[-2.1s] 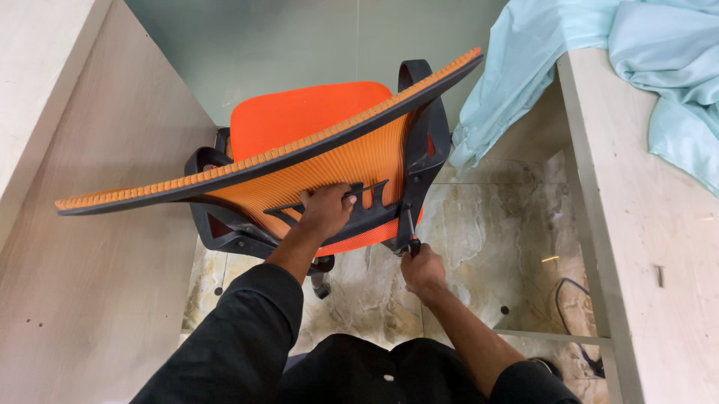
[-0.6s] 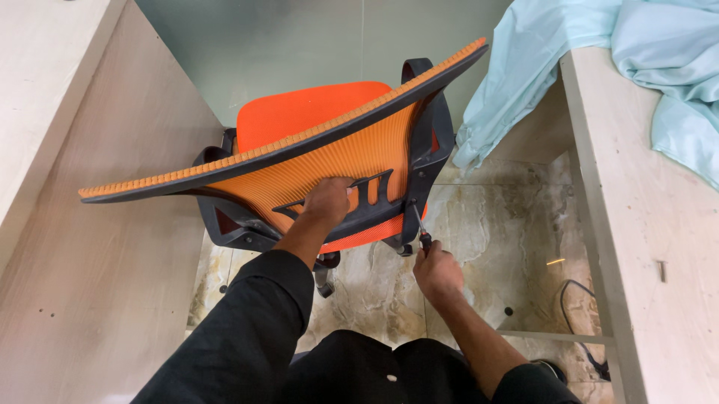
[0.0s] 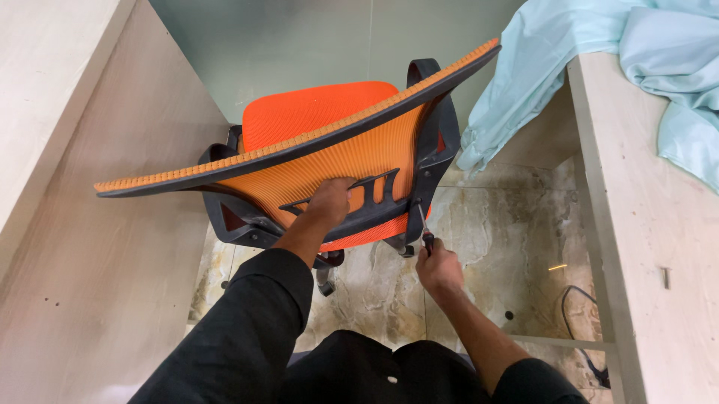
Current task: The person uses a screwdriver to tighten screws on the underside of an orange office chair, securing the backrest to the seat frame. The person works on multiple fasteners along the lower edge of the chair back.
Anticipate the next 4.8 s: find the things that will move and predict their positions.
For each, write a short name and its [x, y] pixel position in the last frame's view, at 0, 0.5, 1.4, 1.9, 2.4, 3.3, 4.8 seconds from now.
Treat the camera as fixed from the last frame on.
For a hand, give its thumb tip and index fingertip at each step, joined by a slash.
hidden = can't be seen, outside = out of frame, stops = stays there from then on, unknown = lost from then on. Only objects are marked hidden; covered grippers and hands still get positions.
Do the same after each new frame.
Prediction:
right hand: [423, 248]/[433, 248] [427, 241]/[420, 247] [416, 240]/[414, 257] [428, 238]/[419, 245] [427, 248]/[440, 250] [427, 238]/[416, 250] [440, 246]/[434, 246]

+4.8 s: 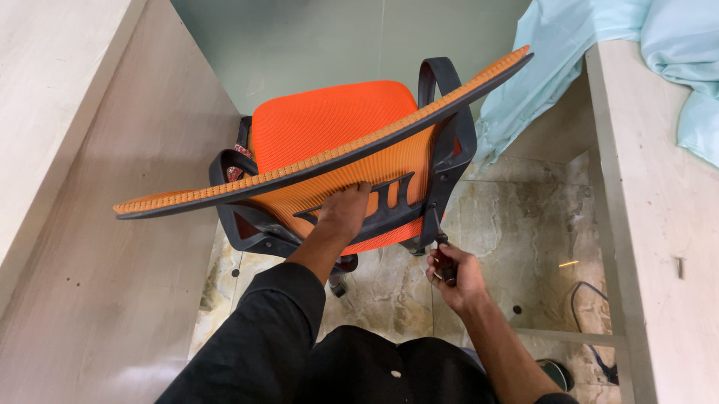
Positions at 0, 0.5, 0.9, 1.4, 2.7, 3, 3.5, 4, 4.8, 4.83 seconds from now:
right hand: [445, 249]/[440, 249] [441, 258]/[451, 260] [444, 242]/[434, 251] [437, 251]/[445, 260] [428, 252]/[430, 266] [428, 253]/[430, 262] [431, 254]/[435, 259] [435, 244]/[428, 249] stops

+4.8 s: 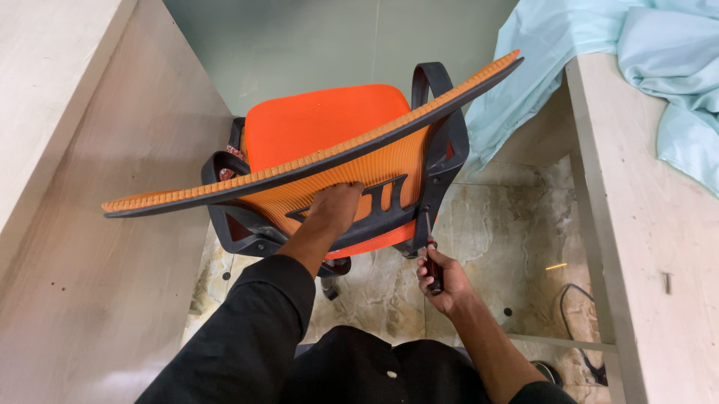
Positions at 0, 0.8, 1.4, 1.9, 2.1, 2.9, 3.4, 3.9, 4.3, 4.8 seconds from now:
red and black screwdriver: [431, 249] [445, 245] [446, 244] [441, 244] [440, 245] [442, 244] [439, 248] [436, 250] [438, 246] [432, 250]
right hand: [433, 246]/[426, 254] [447, 248]/[444, 249] [447, 246]/[439, 245] [434, 255]/[437, 262] [439, 246]/[436, 255] [446, 248]/[440, 247] [438, 260]/[439, 265] [440, 252]/[434, 255] [440, 258]/[444, 252] [435, 252]/[423, 259]

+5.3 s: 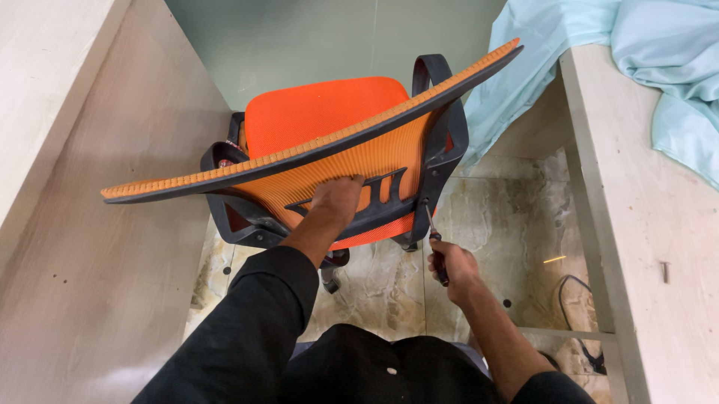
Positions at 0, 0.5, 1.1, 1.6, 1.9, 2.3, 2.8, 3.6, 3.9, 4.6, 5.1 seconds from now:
right hand: [437, 243]/[434, 250] [429, 249]/[436, 254] [429, 249]/[437, 244] [447, 247]/[437, 248] [437, 251]/[436, 258] [453, 249]/[438, 250] [432, 241]/[431, 254] [441, 241]/[434, 246] [445, 247]/[436, 249] [446, 246]/[428, 253] [448, 241]/[436, 258]

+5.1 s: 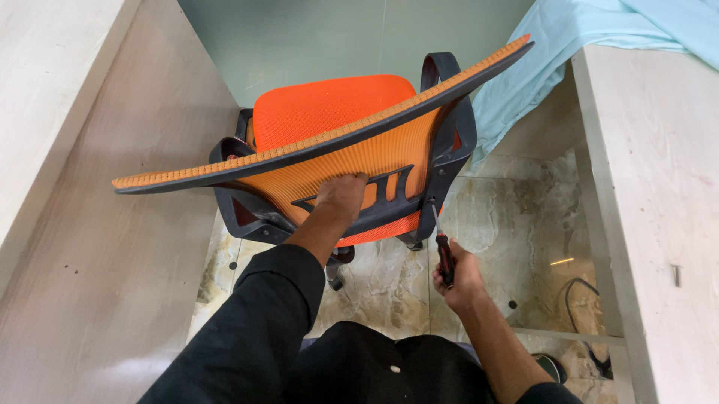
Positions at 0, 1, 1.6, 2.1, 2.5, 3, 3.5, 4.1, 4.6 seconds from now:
red and black screwdriver: [443, 242] [436, 241] [432, 246] [435, 243] [435, 240] [435, 243] [444, 242] [415, 256] [408, 258]
left hand: [354, 197]/[359, 181] [350, 202]/[357, 181] [347, 203]/[356, 182] [350, 198]/[357, 181] [348, 200]/[356, 181] [348, 199]/[356, 180] [351, 197]/[357, 182] [326, 196]/[334, 182] [326, 209]/[331, 175]
right hand: [454, 239]/[442, 255] [438, 244]/[428, 258] [441, 243]/[426, 248] [428, 243]/[432, 254] [431, 236]/[428, 239] [438, 244]/[430, 246] [440, 258]/[449, 251] [404, 260]/[405, 266] [394, 261]/[397, 265]

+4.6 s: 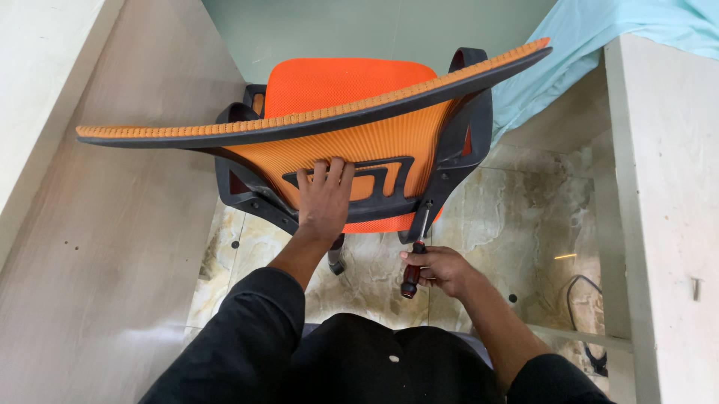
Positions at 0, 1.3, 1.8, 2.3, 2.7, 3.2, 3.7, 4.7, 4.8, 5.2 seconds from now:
red and black screwdriver: [417, 252] [421, 250] [416, 244] [404, 238] [401, 242] [375, 225] [447, 236] [458, 225] [455, 224] [423, 234]
small dark screw: hidden hidden hidden [434, 211] [435, 221] [435, 226] [606, 229] [685, 241] stops
left hand: [338, 197]/[345, 162] [430, 270]/[421, 268] [424, 258]/[418, 262] [407, 256]/[401, 258] [398, 260]/[393, 261] [387, 247]/[374, 248] [460, 258]/[447, 260] [470, 250]/[451, 248] [465, 249]/[447, 245] [432, 247]/[426, 249]
right hand: [402, 255]/[405, 258] [423, 240]/[418, 242] [433, 220]/[428, 226] [434, 207]/[437, 211] [432, 215]/[437, 217] [442, 221]/[443, 219] [579, 222]/[585, 218] [683, 252]/[689, 249] [663, 245]/[665, 239] [439, 229]/[417, 243]

